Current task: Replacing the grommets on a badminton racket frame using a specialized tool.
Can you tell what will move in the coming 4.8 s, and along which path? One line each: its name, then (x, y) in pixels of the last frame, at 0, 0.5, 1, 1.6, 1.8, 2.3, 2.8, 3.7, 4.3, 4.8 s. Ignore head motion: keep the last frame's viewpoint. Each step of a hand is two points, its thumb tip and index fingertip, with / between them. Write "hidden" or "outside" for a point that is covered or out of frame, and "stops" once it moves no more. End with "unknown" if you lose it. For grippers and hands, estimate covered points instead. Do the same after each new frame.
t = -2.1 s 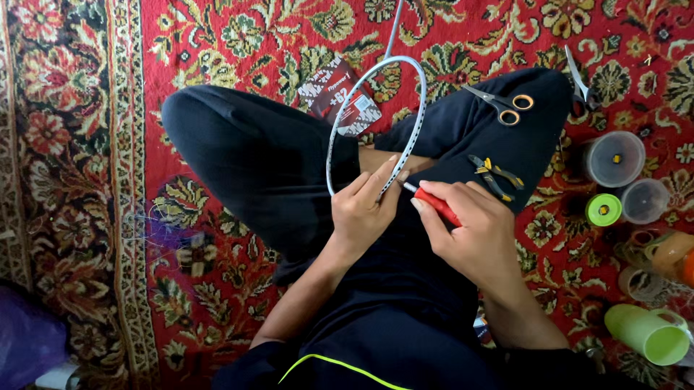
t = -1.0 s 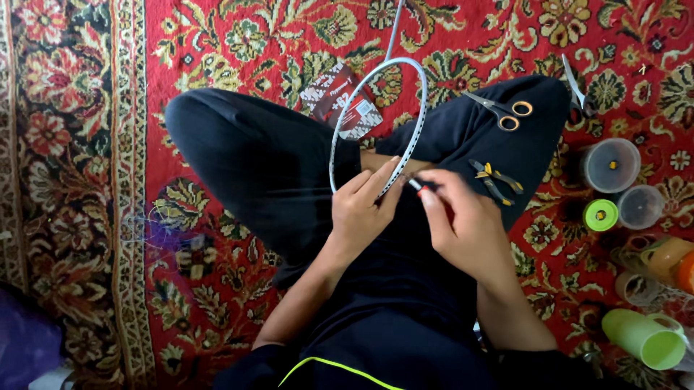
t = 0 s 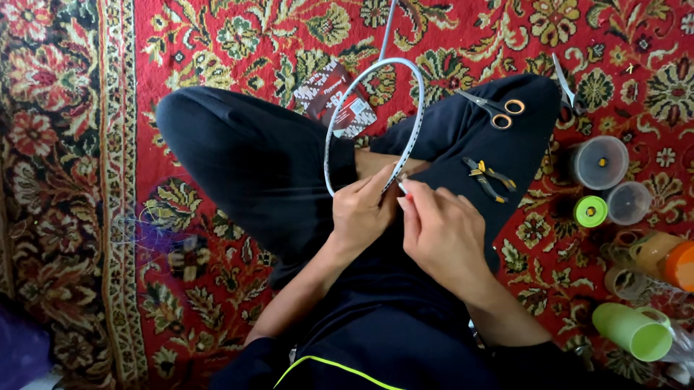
white badminton racket frame: (381, 63) (376, 60) (378, 62) (356, 51) (348, 48) (352, 47) (353, 51) stops
red-handled grommet tool: (409, 197) (428, 199) (419, 203) (423, 194) (436, 195) (423, 190) (423, 193) (407, 189) (429, 197) (413, 196)
left hand: (394, 181)/(398, 165) (393, 172)/(393, 156) (392, 179)/(394, 162) (401, 182)/(404, 157) (390, 167)/(387, 143) (386, 167)/(387, 146) (392, 170)/(391, 150) (393, 180)/(395, 160) (393, 175)/(394, 157) (389, 180)/(392, 160)
right hand: (403, 197)/(404, 186) (411, 198)/(416, 182) (406, 202)/(406, 184) (411, 194)/(412, 176) (421, 198)/(429, 177) (402, 187)/(407, 174) (409, 192)/(410, 173) (402, 192)/(405, 188) (409, 194)/(409, 180) (401, 199)/(403, 183)

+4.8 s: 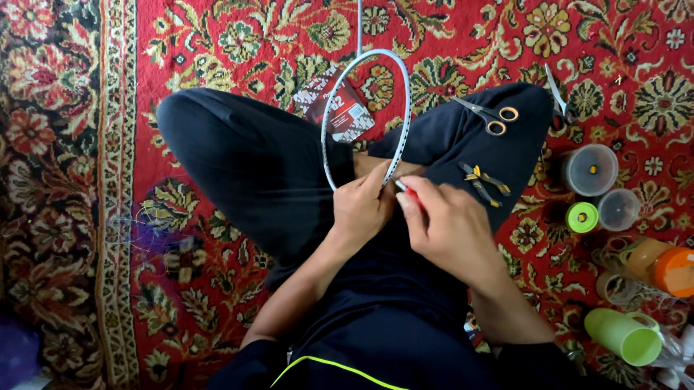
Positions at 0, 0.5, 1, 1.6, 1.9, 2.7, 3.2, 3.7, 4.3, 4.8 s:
white badminton racket frame: (359, 57) (359, 56) (387, 34) (402, 38) (396, 41) (388, 50) (388, 47) (387, 51) (393, 40) (394, 26)
red-handled grommet tool: (413, 196) (404, 194) (479, 199) (482, 192) (480, 192) (463, 195) (478, 206) (457, 198) (468, 197) (486, 196)
left hand: (389, 181)/(393, 161) (388, 180)/(392, 161) (435, 160)/(448, 151) (451, 166)/(440, 170) (450, 171)/(440, 165) (441, 180)/(433, 170) (433, 180)/(431, 163) (434, 187)/(433, 160) (436, 179)/(441, 150) (441, 166)/(426, 165)
right hand: (401, 199)/(403, 183) (401, 192)/(397, 183) (457, 193)/(466, 179) (464, 186)/(467, 173) (463, 188)/(467, 173) (467, 195)/(460, 188) (458, 199)/(458, 186) (454, 202)/(452, 186) (455, 191)/(455, 182) (463, 185)/(469, 176)

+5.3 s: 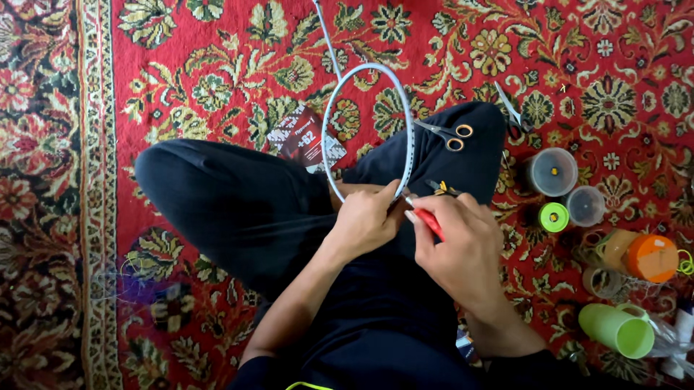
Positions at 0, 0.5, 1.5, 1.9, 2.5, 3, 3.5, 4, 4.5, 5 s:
white badminton racket frame: (342, 81) (339, 80) (346, 77) (349, 79) (347, 60) (347, 60) (353, 68) stops
red-handled grommet tool: (426, 219) (416, 210) (434, 219) (428, 214) (450, 215) (450, 209) (444, 215) (450, 212) (453, 216) (436, 206)
left hand: (408, 205)/(400, 188) (404, 200)/(401, 190) (411, 198)/(404, 192) (417, 202)/(410, 191) (414, 182)/(411, 166) (411, 180)/(414, 165) (422, 193)/(418, 181) (422, 194)/(411, 188) (422, 188)/(410, 186) (420, 197)/(420, 172)
right hand: (415, 209)/(416, 203) (413, 211)/(410, 213) (422, 217)/(425, 198) (423, 215)/(422, 200) (431, 214)/(441, 201) (430, 205)/(438, 193) (432, 206)/(437, 198) (431, 206)/(436, 198) (437, 209)/(440, 195) (429, 205)/(429, 195)

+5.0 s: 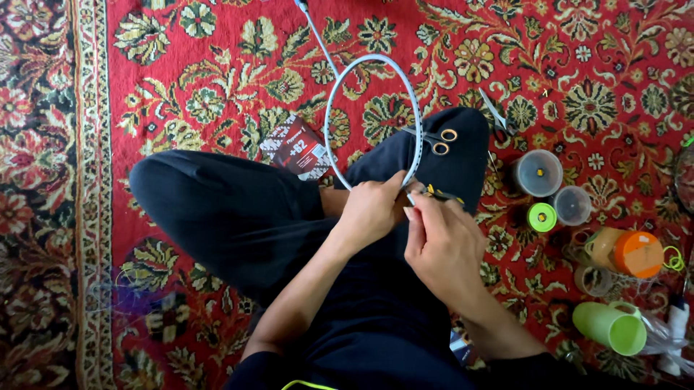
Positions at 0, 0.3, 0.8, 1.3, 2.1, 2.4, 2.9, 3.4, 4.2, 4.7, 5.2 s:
white badminton racket frame: (338, 78) (340, 72) (336, 62) (335, 64) (342, 67) (337, 65) (341, 66) (348, 71) (342, 63) stops
red-handled grommet tool: (416, 207) (427, 206) (436, 206) (434, 205) (430, 209) (437, 210) (437, 210) (434, 213) (438, 210) (428, 196) (427, 203)
left hand: (405, 200)/(404, 176) (405, 189)/(412, 161) (397, 175)/(395, 168) (396, 176)/(395, 166) (407, 181)/(410, 168) (404, 178)/(405, 166) (407, 177)/(409, 170) (409, 181)/(416, 176) (408, 174)/(405, 163) (417, 176)/(421, 169) (413, 179)/(419, 166)
right hand: (410, 206)/(410, 197) (417, 202)/(420, 189) (419, 201)/(426, 189) (417, 197)/(424, 184) (416, 207)/(430, 181) (420, 204)/(427, 192) (420, 204)/(429, 192) (420, 204)/(429, 196) (423, 208)/(429, 192) (429, 199)/(427, 187) (419, 197)/(423, 183)

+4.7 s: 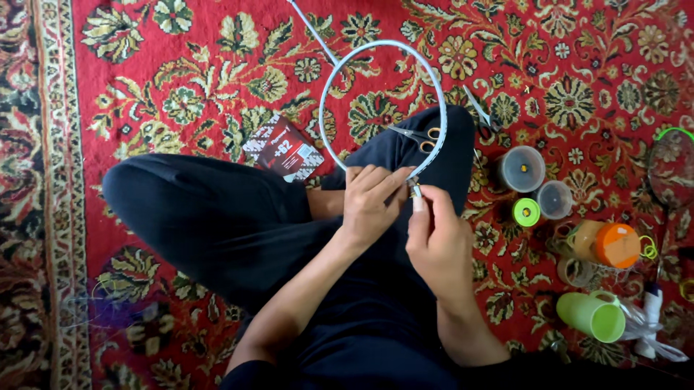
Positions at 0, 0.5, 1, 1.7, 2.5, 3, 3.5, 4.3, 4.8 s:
white badminton racket frame: (337, 65) (334, 64) (334, 56) (336, 59) (337, 63) (327, 70) (310, 80) (312, 84) (316, 91)
red-handled grommet tool: (420, 198) (419, 205) (433, 211) (423, 204) (416, 207) (419, 192) (401, 208) (397, 223) (385, 214)
left hand: (408, 178)/(412, 170) (404, 180)/(410, 168) (398, 171)/(396, 157) (402, 172)/(404, 164) (402, 181)/(409, 171) (380, 182)/(382, 167) (357, 194)/(357, 182) (359, 198)/(364, 188) (368, 203)/(372, 193)
right hand: (421, 201)/(419, 189) (411, 198)/(414, 184) (415, 206)/(425, 195) (416, 199)/(411, 184) (409, 202)/(413, 186) (397, 183)/(395, 170) (385, 208)/(401, 181) (378, 215)/(386, 200) (381, 217)/(380, 202)

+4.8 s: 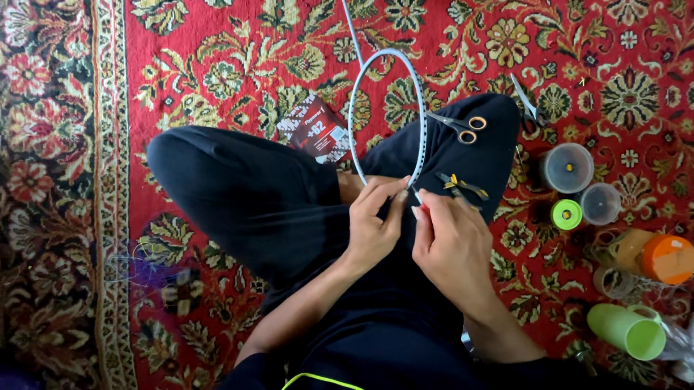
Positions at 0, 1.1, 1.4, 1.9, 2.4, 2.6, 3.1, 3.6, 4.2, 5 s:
white badminton racket frame: (362, 69) (347, 65) (354, 69) (357, 67) (337, 69) (336, 69) (339, 78) (328, 79) (323, 82) (326, 87)
red-handled grommet tool: (422, 203) (422, 212) (418, 211) (406, 198) (419, 210) (414, 209) (393, 206) (400, 216) (393, 210) (392, 214)
left hand: (404, 190)/(410, 180) (381, 191)/(387, 174) (391, 197)/(395, 176) (393, 195)/(396, 172) (371, 193)/(372, 169) (370, 195)/(370, 171) (373, 202)/(381, 186) (358, 199)/(360, 180) (356, 201)/(356, 182) (361, 204)/(364, 191)
right hand: (417, 205)/(418, 190) (407, 205)/(415, 188) (405, 203)/(408, 196) (406, 199)/(406, 205) (396, 203)/(400, 192) (392, 201)/(395, 190) (393, 209)/(393, 196) (386, 220)/(397, 196) (374, 206)/(377, 196) (376, 210)/(384, 201)

